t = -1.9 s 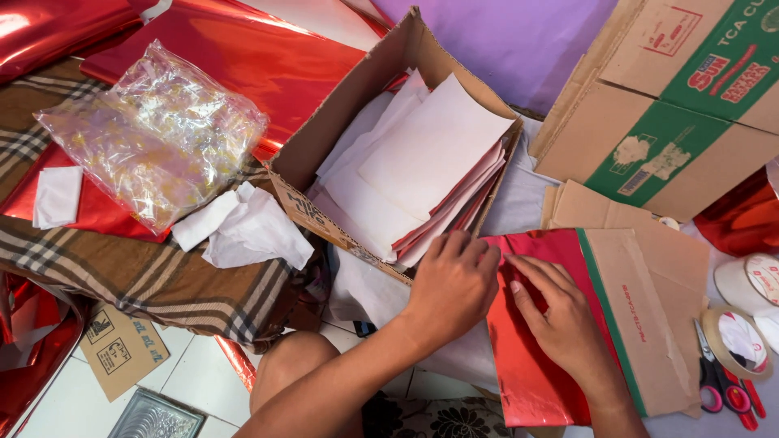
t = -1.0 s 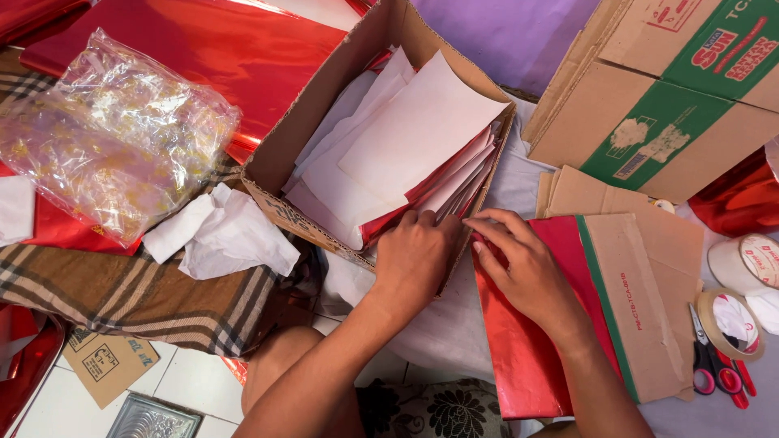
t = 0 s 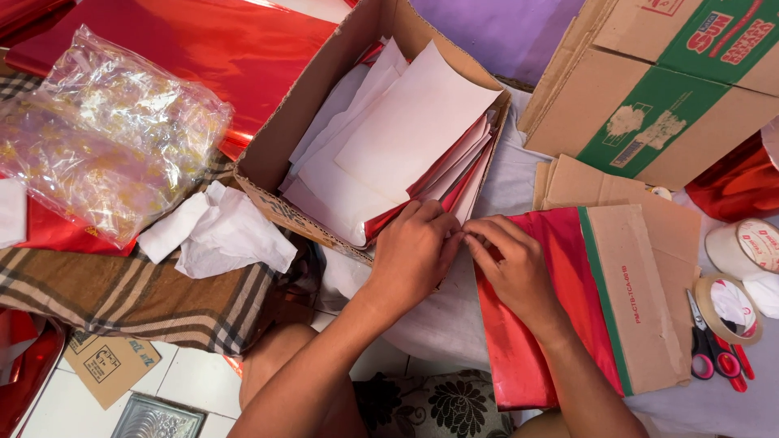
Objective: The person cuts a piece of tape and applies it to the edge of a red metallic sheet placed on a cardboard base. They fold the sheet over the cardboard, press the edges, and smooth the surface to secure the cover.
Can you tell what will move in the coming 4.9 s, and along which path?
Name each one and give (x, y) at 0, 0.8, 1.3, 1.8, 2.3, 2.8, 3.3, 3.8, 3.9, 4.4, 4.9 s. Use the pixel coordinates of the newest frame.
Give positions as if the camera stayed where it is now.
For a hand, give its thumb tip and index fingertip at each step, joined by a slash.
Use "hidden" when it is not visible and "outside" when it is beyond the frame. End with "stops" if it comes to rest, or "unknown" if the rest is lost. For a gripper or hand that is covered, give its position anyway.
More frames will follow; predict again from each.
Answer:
loose red metallic foil sheet: (473, 190) (473, 196) (474, 199) (468, 204) (468, 206) (490, 196) (663, 220) (633, 237) (649, 265) (610, 306) (599, 304)
left hand: (454, 239)/(452, 236) (447, 241)/(445, 239) (449, 244)/(446, 242) (448, 243)/(442, 238) (440, 230)/(433, 213) (448, 249)/(478, 223) (504, 272)/(485, 205) (579, 291)/(578, 284) (607, 369)/(574, 315) (514, 395)/(584, 355) (515, 396)/(581, 347)
right hand: (468, 237)/(457, 227) (465, 242)/(458, 234) (464, 243)/(458, 241) (459, 250)/(453, 245) (465, 248)/(457, 250) (496, 232)/(483, 240) outside (719, 274)/(728, 262) (747, 277)/(749, 262) (671, 314)/(667, 294) (646, 308)/(651, 293)

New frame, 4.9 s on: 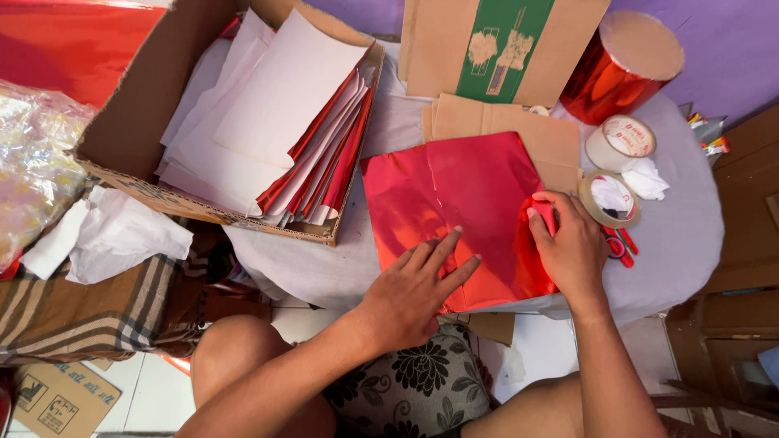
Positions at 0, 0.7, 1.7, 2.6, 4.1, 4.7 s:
loose red metallic foil sheet: (489, 219) (508, 240) (483, 206) (528, 221) (511, 223) (530, 168)
cardboard panel partly covered in red foil: (408, 213) (408, 213) (408, 213) (408, 213) (408, 213) (521, 232)
left hand: (430, 320)/(474, 258) (470, 231)/(425, 162) (456, 249)/(444, 216) (487, 280)/(483, 215) (474, 157)/(449, 138) (460, 142)/(464, 132)
right hand: (531, 212)/(535, 199) (562, 231)/(556, 206) (522, 227)/(542, 184) (549, 219)/(567, 180) (549, 208)/(544, 183) (612, 196)/(656, 163)

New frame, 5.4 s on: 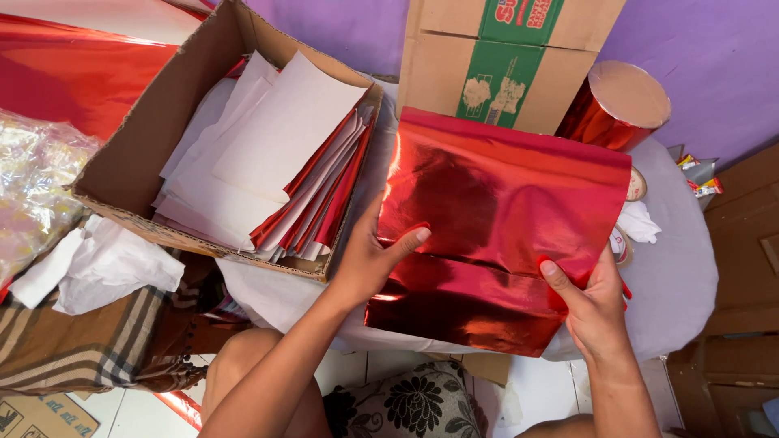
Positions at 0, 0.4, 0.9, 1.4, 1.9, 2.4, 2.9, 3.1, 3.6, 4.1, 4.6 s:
loose red metallic foil sheet: (502, 198) (504, 201) (537, 214) (545, 221) (546, 249) (478, 287) (491, 223) (474, 221) (479, 236) (491, 263) (493, 269)
cardboard panel partly covered in red foil: (472, 292) (470, 301) (499, 327) (516, 366) outside (449, 411) (467, 293) (465, 275) (473, 274) (475, 301) (462, 306)
left hand: (426, 226)/(413, 191) (430, 229)/(422, 194) (453, 245)/(448, 210) (462, 255)/(455, 208) (472, 290)/(466, 235) (401, 318)/(390, 263) (419, 223)/(412, 195) (417, 233)/(392, 192) (412, 231)/(396, 195) (416, 215)/(418, 229) (415, 215)/(413, 237)
right hand: (547, 261)/(582, 213) (551, 262)/(583, 217) (597, 263)/(606, 232) (585, 295)/(588, 270) (591, 315)/(612, 267) (546, 336)/(551, 304) (553, 267)/(565, 239) (539, 260)/(572, 223) (557, 257)/(589, 221) (592, 270)/(577, 274) (592, 271)/(598, 274)

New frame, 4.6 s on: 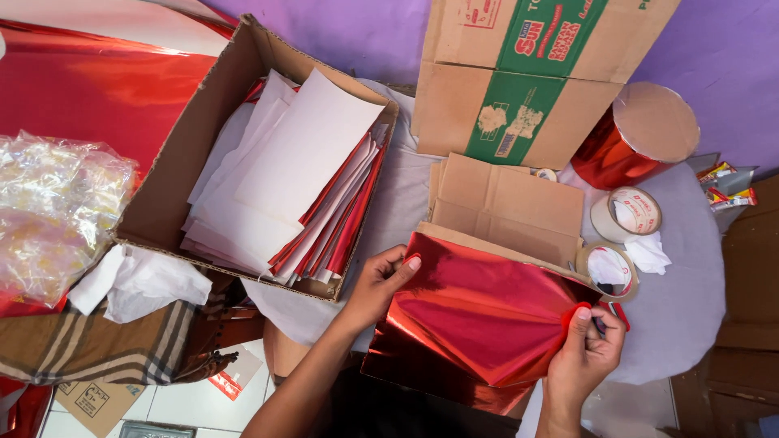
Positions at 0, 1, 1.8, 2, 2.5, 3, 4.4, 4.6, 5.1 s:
loose red metallic foil sheet: (489, 308) (484, 262) (474, 275) (476, 274) (474, 275) (467, 267) (466, 268) (464, 268) (479, 281)
cardboard panel partly covered in red foil: (450, 365) (459, 333) (456, 341) (457, 340) (457, 340) (455, 339) (454, 340) (453, 340) (462, 347)
left hand: (417, 260)/(414, 279) (409, 243)/(414, 233) (405, 241)/(411, 231) (405, 241)/(410, 229) (405, 243)/(413, 230) (399, 241)/(406, 227) (399, 241)/(399, 219) (397, 239)/(402, 219) (405, 251)/(409, 225)
right hand: (586, 312)/(593, 313) (555, 285)/(563, 286) (543, 294)/(554, 294) (544, 295)/(554, 296) (541, 295)/(553, 294) (529, 305)/(578, 283) (511, 311)/(522, 271) (510, 312)/(523, 270) (555, 298)/(576, 271)

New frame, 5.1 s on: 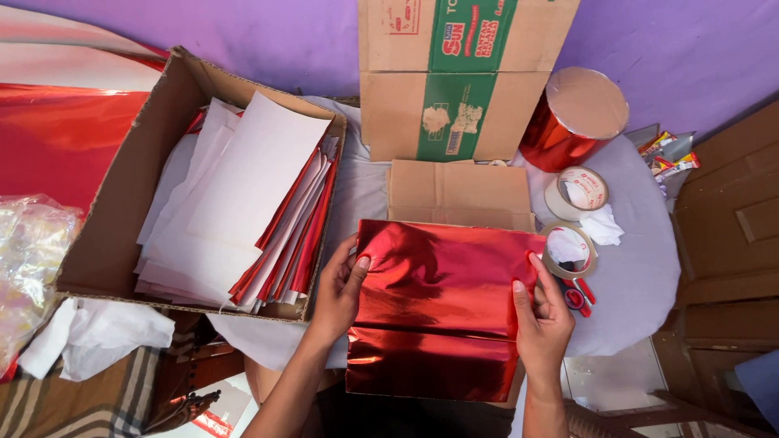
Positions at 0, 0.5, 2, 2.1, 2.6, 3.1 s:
left hand: (367, 260)/(368, 233) (368, 260)/(374, 234) (372, 253)/(376, 238) (374, 255)/(375, 238) (369, 295)/(354, 269) (370, 302)/(353, 275)
right hand: (517, 284)/(534, 255) (525, 284)/(540, 255) (462, 307)/(468, 265) (461, 308)/(465, 265) (462, 310)/(465, 267) (463, 307)/(455, 272)

